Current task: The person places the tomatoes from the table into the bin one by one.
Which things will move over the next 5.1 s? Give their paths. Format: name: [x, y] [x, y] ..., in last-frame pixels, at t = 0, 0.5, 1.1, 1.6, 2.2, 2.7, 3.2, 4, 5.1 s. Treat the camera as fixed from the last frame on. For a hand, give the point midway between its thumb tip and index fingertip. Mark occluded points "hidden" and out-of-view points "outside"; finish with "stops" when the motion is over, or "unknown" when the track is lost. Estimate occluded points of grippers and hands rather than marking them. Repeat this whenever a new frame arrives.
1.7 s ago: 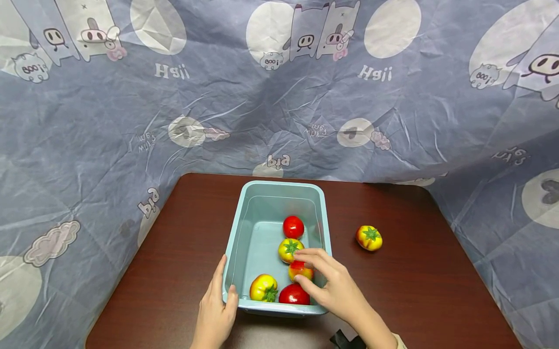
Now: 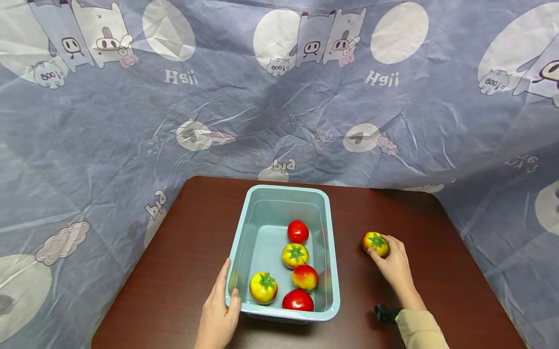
red and yellow tomato: [376, 244] [373, 245] [370, 246] [372, 247] [370, 242] [365, 234] [348, 231] [299, 250] [275, 273]
right hand: [383, 244] [380, 245] [379, 247] [382, 246] [384, 240] [379, 232] [365, 228] [320, 244] [292, 270]

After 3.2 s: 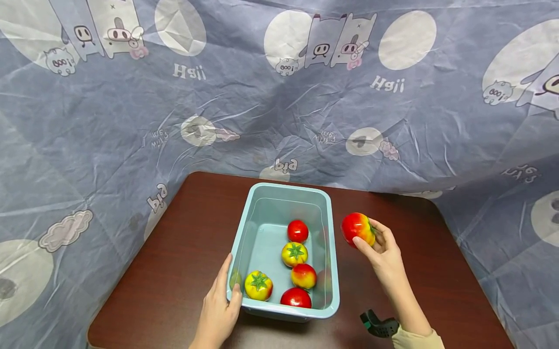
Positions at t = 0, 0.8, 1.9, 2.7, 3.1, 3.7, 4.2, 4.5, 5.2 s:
red and yellow tomato: [358, 230] [317, 244] [292, 265] [286, 268] [283, 259] stops
light blue plastic bin: [284, 249] [284, 249] [284, 249] [284, 249] [284, 249] [284, 249] [284, 249] [293, 244] [299, 243]
left hand: [240, 270] [240, 270] [240, 270] [240, 270] [240, 270] [241, 269] [243, 269] [253, 266] [259, 261]
right hand: [368, 229] [324, 243] [295, 267] [291, 266] [292, 267] [299, 259] [303, 255] [310, 254] [326, 251]

